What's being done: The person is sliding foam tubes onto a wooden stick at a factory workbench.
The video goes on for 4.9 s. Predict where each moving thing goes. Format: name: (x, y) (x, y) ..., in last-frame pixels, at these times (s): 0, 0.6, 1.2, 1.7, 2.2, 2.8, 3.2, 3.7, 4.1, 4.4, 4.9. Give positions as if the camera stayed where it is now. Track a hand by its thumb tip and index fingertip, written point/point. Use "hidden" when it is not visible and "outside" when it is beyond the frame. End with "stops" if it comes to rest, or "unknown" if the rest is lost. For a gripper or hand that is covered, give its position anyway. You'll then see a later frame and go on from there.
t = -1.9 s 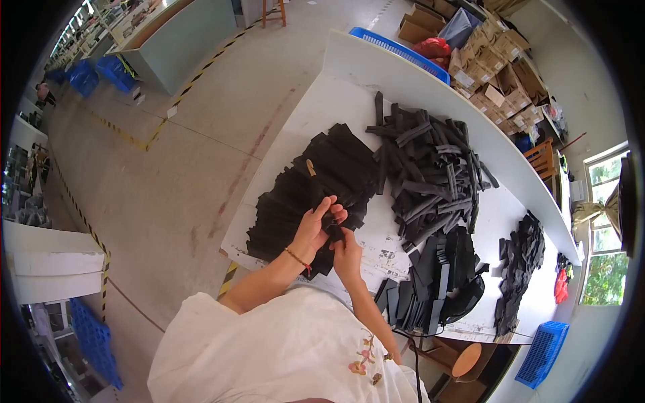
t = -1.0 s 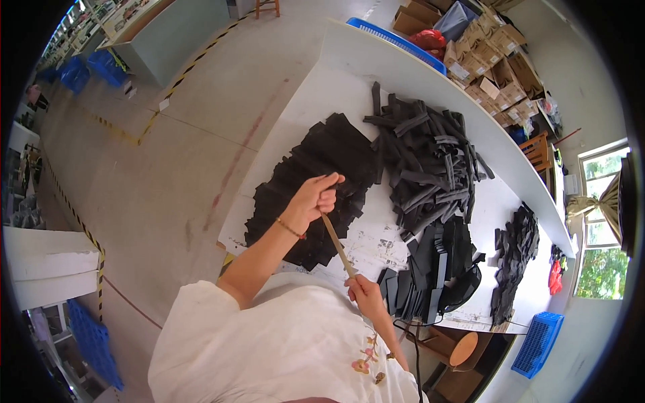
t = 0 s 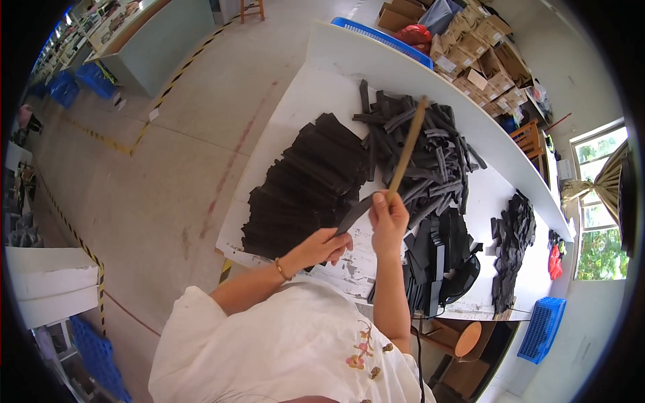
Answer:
wooden stick: (407, 149) (376, 166) (362, 148) (376, 195) (360, 203) (324, 199) (309, 196) (320, 242) (362, 200) (343, 167) (426, 125)
black foam tube: (355, 215) (336, 223) (347, 215) hidden hidden hidden hidden hidden hidden hidden hidden
black foam tube: hidden hidden hidden hidden (322, 175) (324, 199) (309, 198) (302, 203) (323, 205) (343, 201) (388, 198)
left hand: (349, 237)/(347, 250) (346, 202)/(346, 200) (303, 167)/(315, 176) (328, 182)/(331, 176) (327, 176)/(328, 174) (325, 174)/(311, 160) (306, 185)/(315, 183) (293, 164)/(302, 166) (299, 165)/(306, 165) (350, 208)/(353, 179) (343, 222)/(343, 231)
right hand: (373, 197)/(370, 199) (354, 208)/(356, 209) (362, 198)/(365, 200) (392, 225)/(391, 219) (382, 228)/(382, 220) (342, 225)/(337, 219) (328, 227)/(326, 222) (333, 272)/(333, 275) (341, 239)/(348, 232) (352, 212)/(352, 215) (404, 172)/(400, 180)

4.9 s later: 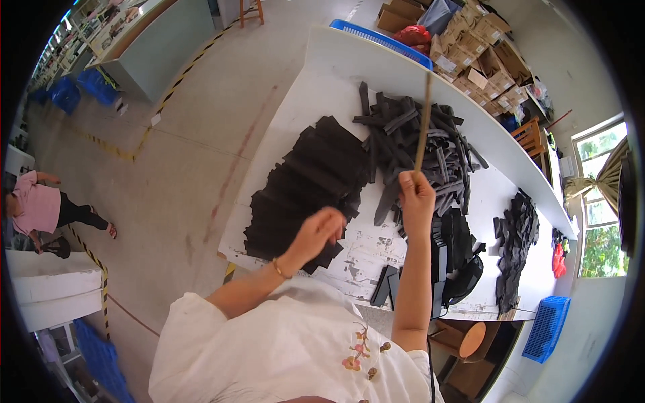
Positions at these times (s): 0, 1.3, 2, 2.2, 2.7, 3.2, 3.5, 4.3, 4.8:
wooden stick: (424, 125) (394, 174) (370, 205) (355, 203) (324, 185) (327, 246) (339, 244) (453, 171) (418, 178)
black foam tube: hidden hidden (337, 174) (343, 191) (322, 189) (313, 211) (312, 197) (382, 228) (364, 206)
left hand: (343, 224)/(344, 233) (339, 176)/(342, 171) (341, 175)/(343, 172) (354, 207)/(357, 204) (327, 191)/(334, 190) (306, 172)/(311, 177) (295, 157)/(304, 162) (363, 248)/(356, 259) (355, 235)/(350, 246)
right hand: (403, 173)/(400, 181) (402, 211)/(402, 203) (394, 232)/(393, 223) (370, 224)/(368, 212) (336, 226)/(333, 218) (336, 276)/(333, 279) (353, 276)/(357, 274) (431, 179)/(420, 180) (375, 202)/(371, 208)

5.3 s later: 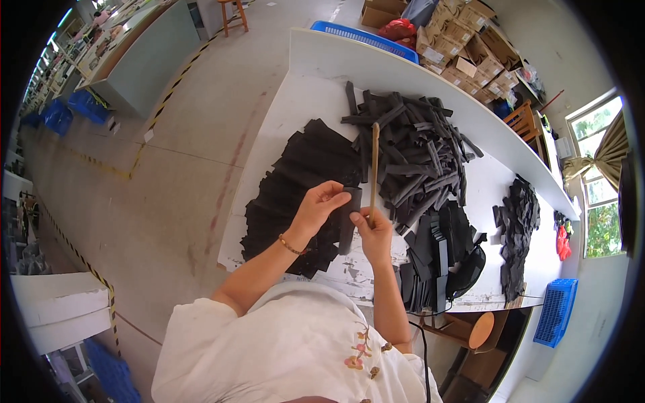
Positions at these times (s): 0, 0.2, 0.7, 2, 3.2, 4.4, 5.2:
wooden stick: (374, 169) (370, 171) (380, 175) (353, 218) (340, 243) (363, 262) (418, 203)
black foam tube: hidden hidden hidden (322, 186) (343, 219) (327, 197) (393, 237)
left hand: (345, 195)/(347, 190) (323, 185)/(330, 187) (318, 178)/(320, 174) (326, 185)/(327, 184) (349, 200)/(350, 203) (344, 164)/(349, 170) (392, 238)/(394, 235)
right hand: (354, 214)/(357, 217) (357, 214)/(357, 219) (387, 210)/(387, 206) (375, 239)/(373, 236) (342, 267)/(339, 267) (373, 293)/(378, 297) (404, 237)/(407, 240)

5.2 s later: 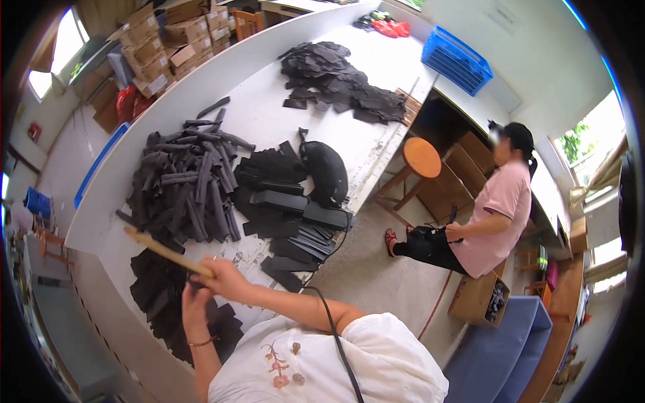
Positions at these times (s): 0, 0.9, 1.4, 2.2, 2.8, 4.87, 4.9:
wooden stick: (169, 253) (165, 240) (161, 191) (200, 240) (199, 286) (144, 222) (144, 217)
black foam tube: (195, 285) (184, 293) (178, 269) hidden hidden hidden hidden
black foam tube: hidden hidden hidden hidden (166, 293) (178, 285) (178, 282)
left hand: (197, 284)/(203, 275) (162, 282)/(173, 281) (216, 300)/(225, 304) (173, 291)/(171, 291) (168, 292)/(167, 290) (187, 295)/(200, 299) (190, 297)/(204, 305)
right hand: (196, 278)/(202, 273) (179, 283)/(183, 285) (165, 233)/(167, 233) (227, 254)/(225, 251) (223, 283)/(219, 280) (164, 266)/(172, 268) (161, 257)/(171, 260)

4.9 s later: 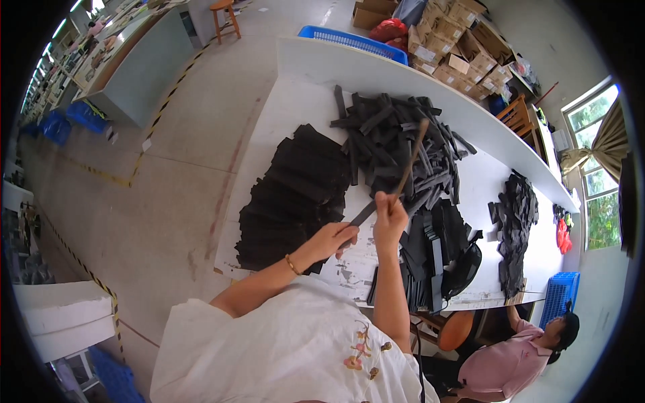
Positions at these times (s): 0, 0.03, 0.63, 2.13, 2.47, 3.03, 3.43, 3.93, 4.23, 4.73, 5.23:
wooden stick: (411, 160) (416, 158) (388, 169) (347, 214) (326, 209) (306, 215) (330, 270) (353, 233) (322, 205) (324, 195) (349, 213)
black foam tube: (362, 217) (366, 216) (347, 218) hidden hidden hidden hidden hidden hidden hidden hidden
black foam tube: hidden hidden hidden (307, 186) (324, 202) (301, 211) (313, 230) (313, 230) (315, 227) (312, 221) (353, 250)
left hand: (357, 231)/(356, 242) (356, 235)/(353, 249) (344, 197)/(346, 196) (308, 192)/(309, 189) (333, 218)/(333, 209) (296, 191)/(303, 191) (258, 152)/(267, 155) (307, 203)/(297, 178) (311, 214)/(318, 205) (302, 217)/(308, 211) (335, 258)/(349, 227)
right hand: (377, 197)/(375, 203) (386, 191)/(383, 200) (355, 204)/(356, 208) (373, 236)/(372, 228) (340, 227)/(339, 218) (324, 245)/(321, 242) (353, 295)/(353, 296) (361, 266)/(359, 268) (316, 238)/(327, 233) (314, 224)/(319, 227) (342, 254)/(341, 250)

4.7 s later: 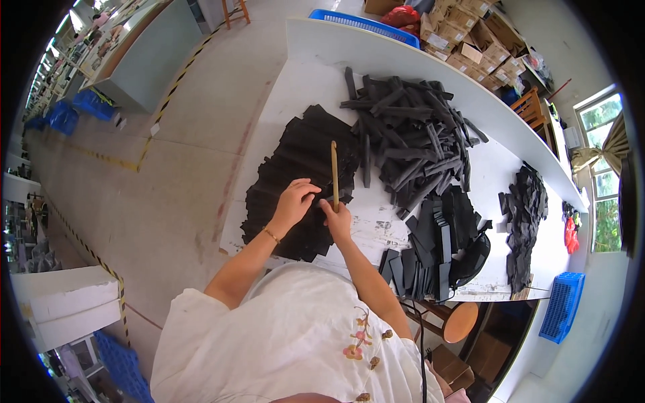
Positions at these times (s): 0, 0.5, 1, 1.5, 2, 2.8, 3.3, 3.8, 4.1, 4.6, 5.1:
wooden stick: (335, 175) (360, 193) (394, 212) (510, 251) (422, 201) (452, 204) (433, 207) (397, 178) (485, 120) (375, 184) (363, 190)
black foam tube: (321, 199) (363, 229) (393, 266) (366, 272) (398, 270) (407, 301) (390, 266) (367, 246) (423, 127) hidden hidden
left hand: (312, 196)/(318, 191) (343, 239)/(360, 207) (369, 246)/(370, 245) (350, 263)/(340, 268) (374, 242)/(365, 251) (400, 242)/(402, 237) (382, 207)/(388, 212) (357, 254)/(355, 256) (335, 236)/(338, 233) (318, 167)/(318, 161) (321, 166)/(320, 161)
right hand: (324, 204)/(329, 208) (351, 235)/(350, 231) (376, 246)/(370, 247) (474, 265)/(467, 265) (396, 235)/(394, 240) (417, 245)/(407, 248) (395, 238)/(392, 242) (377, 214)/(378, 220) (451, 128)/(450, 133) (398, 212)/(399, 206) (390, 212)/(390, 206)

